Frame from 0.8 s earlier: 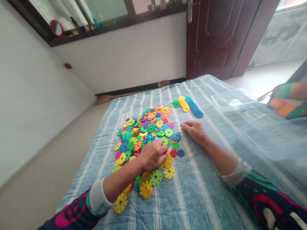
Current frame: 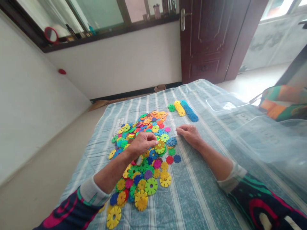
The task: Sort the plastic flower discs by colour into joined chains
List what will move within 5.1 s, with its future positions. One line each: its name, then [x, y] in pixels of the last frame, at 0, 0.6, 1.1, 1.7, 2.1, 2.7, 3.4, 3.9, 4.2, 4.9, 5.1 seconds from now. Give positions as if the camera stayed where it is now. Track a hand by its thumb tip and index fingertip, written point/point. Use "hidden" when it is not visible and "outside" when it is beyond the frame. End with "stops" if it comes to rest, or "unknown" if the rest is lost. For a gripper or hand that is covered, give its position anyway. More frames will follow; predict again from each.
yellow flower disc: [160, 146] [180, 114] [181, 113] [183, 113] [183, 113] [183, 113] hidden hidden hidden hidden hidden
yellow flower disc: [165, 180] [165, 180] [165, 180] [165, 180] [165, 180] [163, 176] [179, 116] [182, 113] [184, 116] stops
left hand: [159, 143]/[156, 145] [179, 113]/[179, 114] [179, 111]/[180, 111] [171, 132]/[170, 134] [163, 181]/[163, 180] [162, 175]/[161, 174] [180, 115]/[178, 116] [179, 112]/[180, 112] [174, 115]/[175, 115] [155, 140]/[158, 138] [148, 141]/[150, 140]

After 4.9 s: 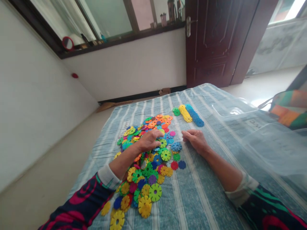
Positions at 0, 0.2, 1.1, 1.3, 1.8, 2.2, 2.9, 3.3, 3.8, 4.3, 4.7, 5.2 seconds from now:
yellow flower disc: hidden hidden hidden hidden hidden hidden [160, 155] [159, 155] [178, 130] [190, 120] stops
left hand: [159, 144]/[163, 141] [153, 144]/[155, 143] [122, 152]/[123, 151] [131, 153]/[130, 149] [141, 159]/[139, 150] [145, 162]/[145, 153] [148, 163]/[147, 160] [147, 162]/[148, 158] stops
right hand: [182, 132]/[184, 140] [181, 133]/[184, 142] [159, 161]/[157, 156] [151, 160]/[150, 151] [152, 159]/[153, 154] [159, 152]/[157, 149] [161, 155]/[165, 157] [160, 159]/[161, 153] [179, 129]/[177, 131] [192, 117]/[192, 121] [191, 117]/[189, 116] [194, 123]/[194, 123]

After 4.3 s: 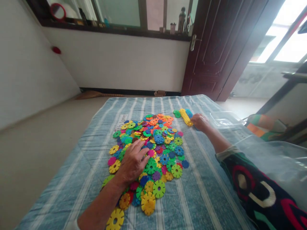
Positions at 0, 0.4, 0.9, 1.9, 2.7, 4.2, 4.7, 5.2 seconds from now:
yellow flower disc: hidden hidden hidden hidden [158, 162] hidden hidden [190, 127]
right hand: [193, 121]/[192, 125] [192, 121]/[189, 120] [194, 127]/[193, 126] [189, 126]/[189, 125] [159, 165]/[157, 160] unknown

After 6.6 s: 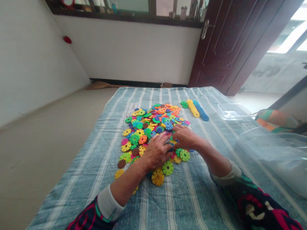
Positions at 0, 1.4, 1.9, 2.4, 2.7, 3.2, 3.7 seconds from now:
yellow flower disc: [173, 142] [174, 139] hidden hidden hidden [197, 116] [197, 116]
left hand: [171, 154]/[172, 148] [170, 148]/[170, 148] [168, 147]/[167, 149] [168, 148]/[167, 149] [169, 148]/[168, 149] [148, 131]/[150, 134] [150, 133]/[150, 135]

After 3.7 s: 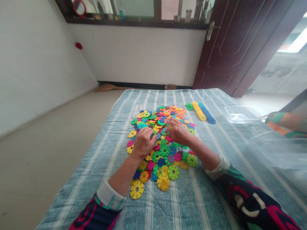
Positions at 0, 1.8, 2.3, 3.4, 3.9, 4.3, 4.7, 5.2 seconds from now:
yellow flower disc: [167, 131] [203, 117] [204, 118] [203, 119] [203, 119] [203, 119] hidden hidden
yellow flower disc: hidden [164, 139] [164, 139] [164, 139] [164, 141] [165, 140] [184, 124] [204, 119]
right hand: [168, 135]/[165, 135] [205, 116]/[204, 116] [205, 116]/[203, 115] [162, 141]/[165, 140] [163, 141]/[165, 141] [162, 143]/[165, 140] [185, 122]/[184, 124] [205, 115]/[203, 116]

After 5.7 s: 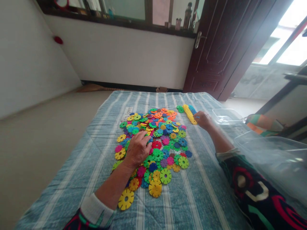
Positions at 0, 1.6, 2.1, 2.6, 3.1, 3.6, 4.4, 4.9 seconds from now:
yellow flower disc: hidden [166, 122] [177, 122] [186, 122] [194, 122] stops
green flower disc: hidden hidden hidden hidden [158, 134] [157, 133] [181, 109] hidden
right hand: [195, 119]/[192, 118] [165, 123]/[165, 127] unknown

